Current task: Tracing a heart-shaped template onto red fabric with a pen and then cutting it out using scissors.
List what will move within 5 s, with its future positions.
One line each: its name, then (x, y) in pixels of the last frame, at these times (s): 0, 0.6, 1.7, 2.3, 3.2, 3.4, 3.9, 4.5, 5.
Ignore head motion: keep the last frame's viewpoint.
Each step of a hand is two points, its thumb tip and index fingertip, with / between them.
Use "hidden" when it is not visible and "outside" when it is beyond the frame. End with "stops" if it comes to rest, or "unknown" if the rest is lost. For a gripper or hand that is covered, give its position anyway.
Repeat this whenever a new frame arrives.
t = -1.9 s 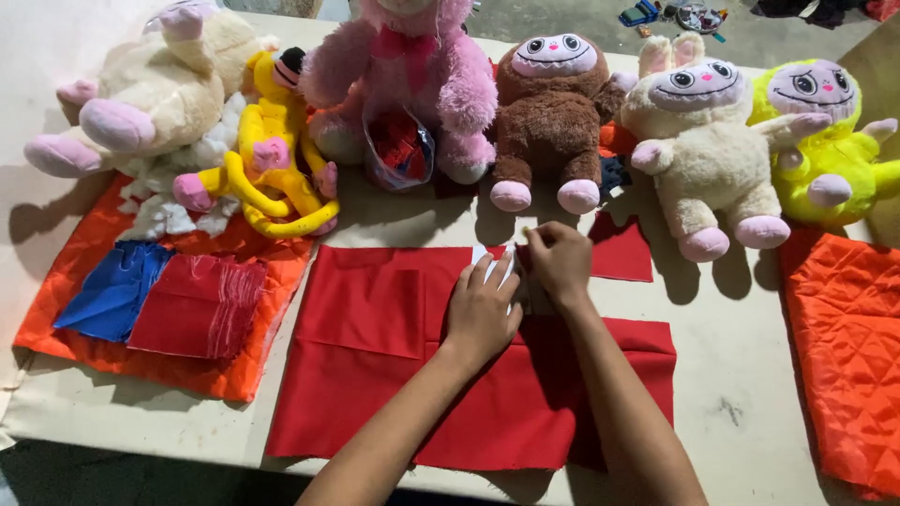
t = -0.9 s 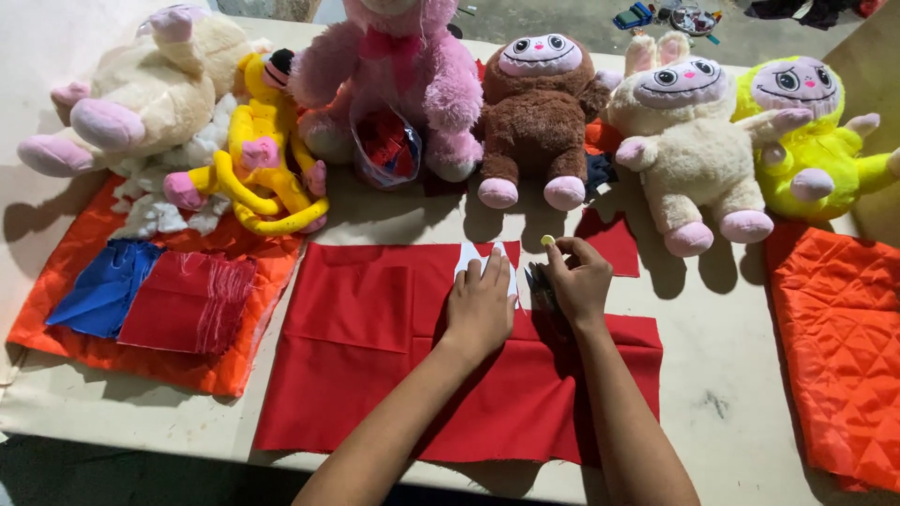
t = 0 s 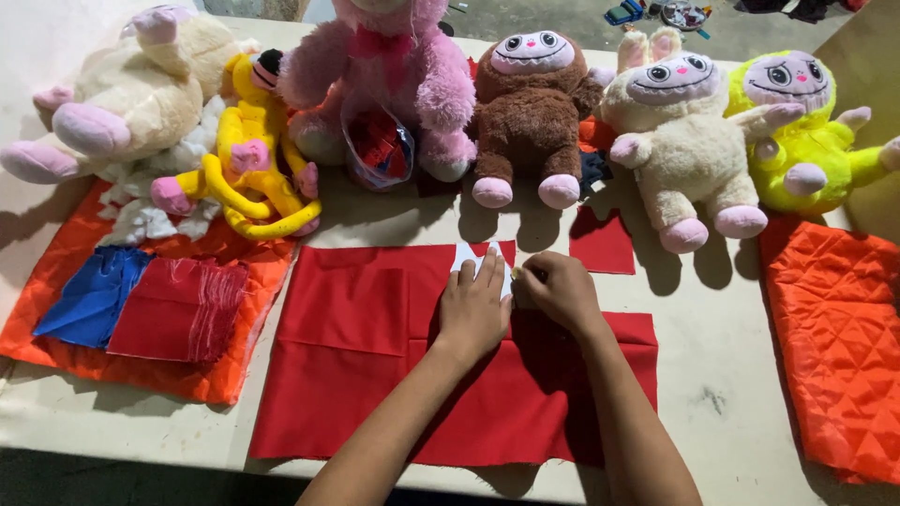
small yellow tailor's chalk: (516, 273) (534, 257) (522, 244) (476, 243) hidden hidden hidden hidden hidden
left hand: (508, 298)/(500, 261) (502, 294)/(502, 265) (501, 298)/(504, 265) (482, 323)/(473, 287) (488, 314)/(466, 301) (483, 306)/(470, 259) (498, 294)/(500, 271) (492, 310)/(477, 316) (489, 315)/(489, 290)
right hand: (521, 270)/(521, 271) (539, 259)/(539, 255) (526, 248)/(520, 238) (483, 242)/(475, 234) (478, 242)/(472, 242) (478, 248)/(475, 247) (481, 252)/(474, 252) (495, 249)/(488, 258) (496, 241)/(489, 250)

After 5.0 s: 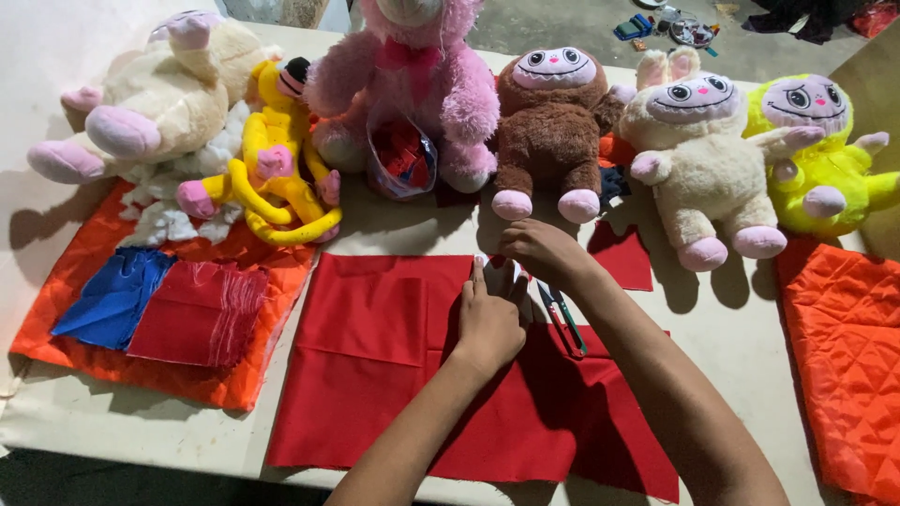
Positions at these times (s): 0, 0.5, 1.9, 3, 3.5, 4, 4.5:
small yellow tailor's chalk: hidden (547, 249) (546, 278) (531, 321) stops
left hand: (507, 327)/(506, 301) (517, 313)/(524, 277) (500, 313)/(512, 288) (468, 314)/(509, 289) (472, 313)/(509, 287) (500, 315)/(505, 293) (495, 316)/(506, 291)
right hand: (514, 253)/(507, 261) (555, 255)/(550, 247) (552, 278)/(552, 275) (538, 322)/(538, 319) stops

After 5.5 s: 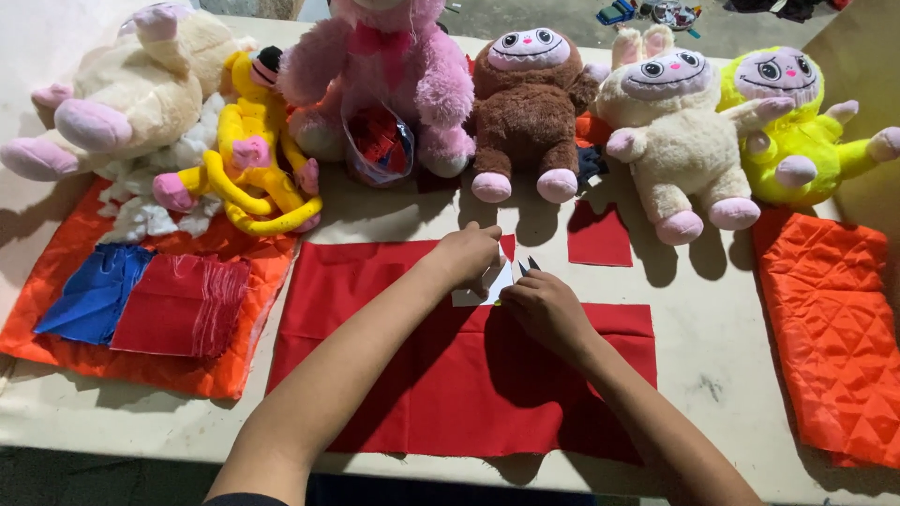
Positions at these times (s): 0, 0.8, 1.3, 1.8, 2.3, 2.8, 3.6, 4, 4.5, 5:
small yellow tailor's chalk: (498, 302) hidden hidden (515, 274) (520, 300) (519, 302) (517, 305) (518, 293) (550, 256) (558, 257)
left hand: (481, 299)/(488, 274) (454, 294)/(488, 274) (455, 290)/(489, 278) (467, 296)/(493, 274) (495, 304)/(488, 275) (496, 304)/(487, 278) (496, 304)/(487, 277) (496, 305)/(489, 277) (494, 302)/(489, 277) (489, 295)/(493, 269)
right hand: (504, 302)/(504, 299) (474, 300)/(485, 313) (462, 304)/(463, 308) (518, 280)/(520, 275) (529, 299)/(521, 291) (523, 297)/(516, 294) (522, 303)/(519, 294) (521, 295)/(522, 287) (556, 258)/(558, 247) (562, 258)/(565, 247)

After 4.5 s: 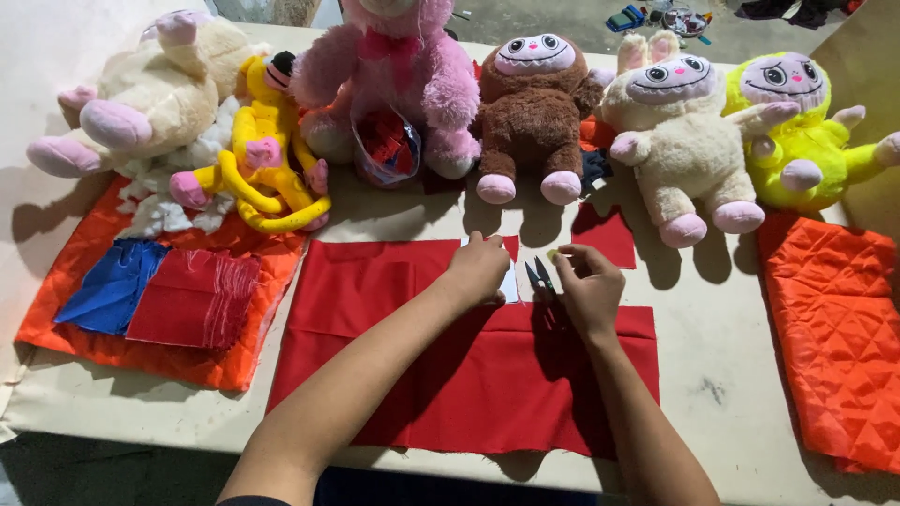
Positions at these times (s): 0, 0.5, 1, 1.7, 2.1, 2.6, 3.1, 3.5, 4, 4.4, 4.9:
small yellow tailor's chalk: (553, 254) (560, 256) (560, 255) (503, 242) hidden hidden hidden hidden hidden hidden hidden
left hand: (497, 301)/(493, 275) (493, 293)/(497, 268) (501, 286)/(497, 276) (509, 297)/(508, 274) (497, 288)/(497, 294) (499, 290)/(497, 290) (502, 297)/(497, 292) (505, 302)/(500, 292) (509, 309)/(501, 292) (509, 310)/(503, 291) (511, 299)/(509, 278)
right hand: (558, 256)/(561, 246) (564, 257)/(568, 246) (565, 256)/(567, 245) (503, 244)/(505, 237) (455, 265)/(448, 269) (453, 296)/(452, 290) (446, 281)/(449, 270) (453, 258)/(452, 253) (467, 237)/(464, 238) (465, 230)/(465, 226) (485, 213)/(478, 207)

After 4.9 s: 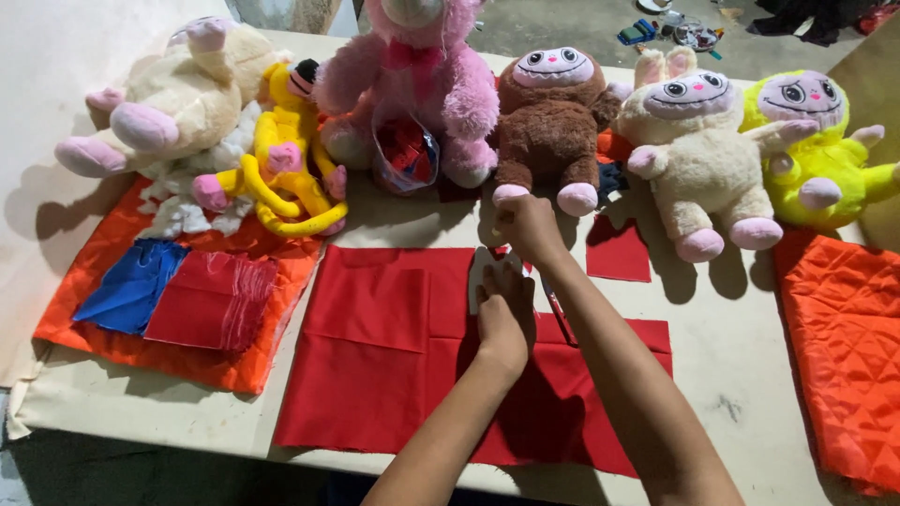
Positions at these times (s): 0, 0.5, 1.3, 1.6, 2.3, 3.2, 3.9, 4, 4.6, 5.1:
white paper template: (498, 281) (498, 281) (500, 278) (494, 270) (446, 219) stops
small yellow tailor's chalk: hidden hidden (559, 256) (564, 253) (564, 254) (546, 238) stops
thread snip scissors: (558, 309) (558, 309) (558, 309) (558, 309) (558, 309) (562, 263) (573, 249) (569, 252) (575, 257) (560, 262)
left hand: (525, 310)/(523, 289) (497, 324)/(512, 338) (513, 316)/(519, 282) (505, 303)/(511, 273) (457, 244)/(470, 229) (508, 265)/(495, 241) (511, 266)/(499, 257) (511, 265)/(504, 255) (499, 268)/(516, 266) (512, 269)/(521, 252)
right hand: (499, 223)/(492, 217) (496, 232)/(492, 227) (565, 256)/(566, 246) (569, 254)/(571, 243) (565, 259)/(564, 251) (547, 272)/(558, 272) (553, 260)/(560, 259) (552, 262)/(558, 260) (550, 273)/(556, 260) (539, 271)/(537, 268)

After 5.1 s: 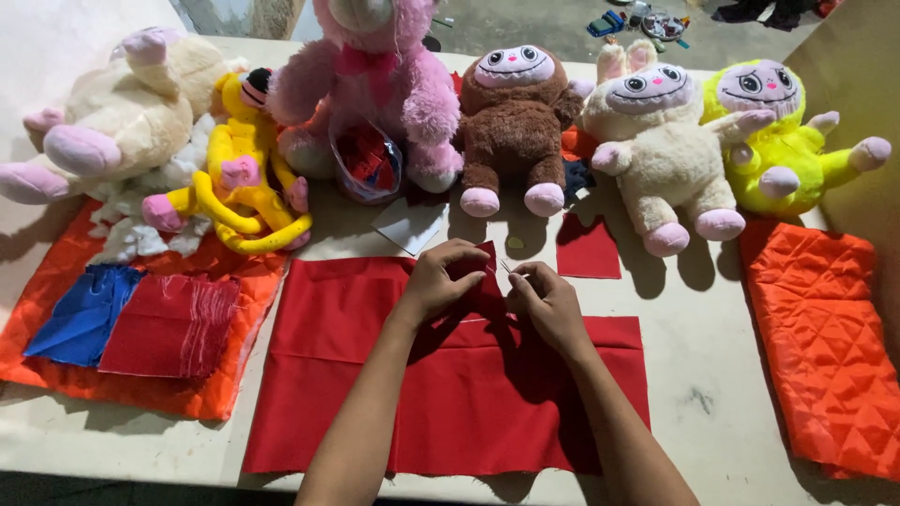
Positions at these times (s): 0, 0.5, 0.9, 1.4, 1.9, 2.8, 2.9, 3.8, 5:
right hand: (510, 277)/(509, 273) (513, 278)/(502, 277) (508, 282)/(497, 279) (506, 284)/(496, 279) (507, 281)/(496, 278) (506, 280)/(494, 277) (507, 280)/(494, 278) (506, 281)/(494, 280) (499, 276)/(489, 272)

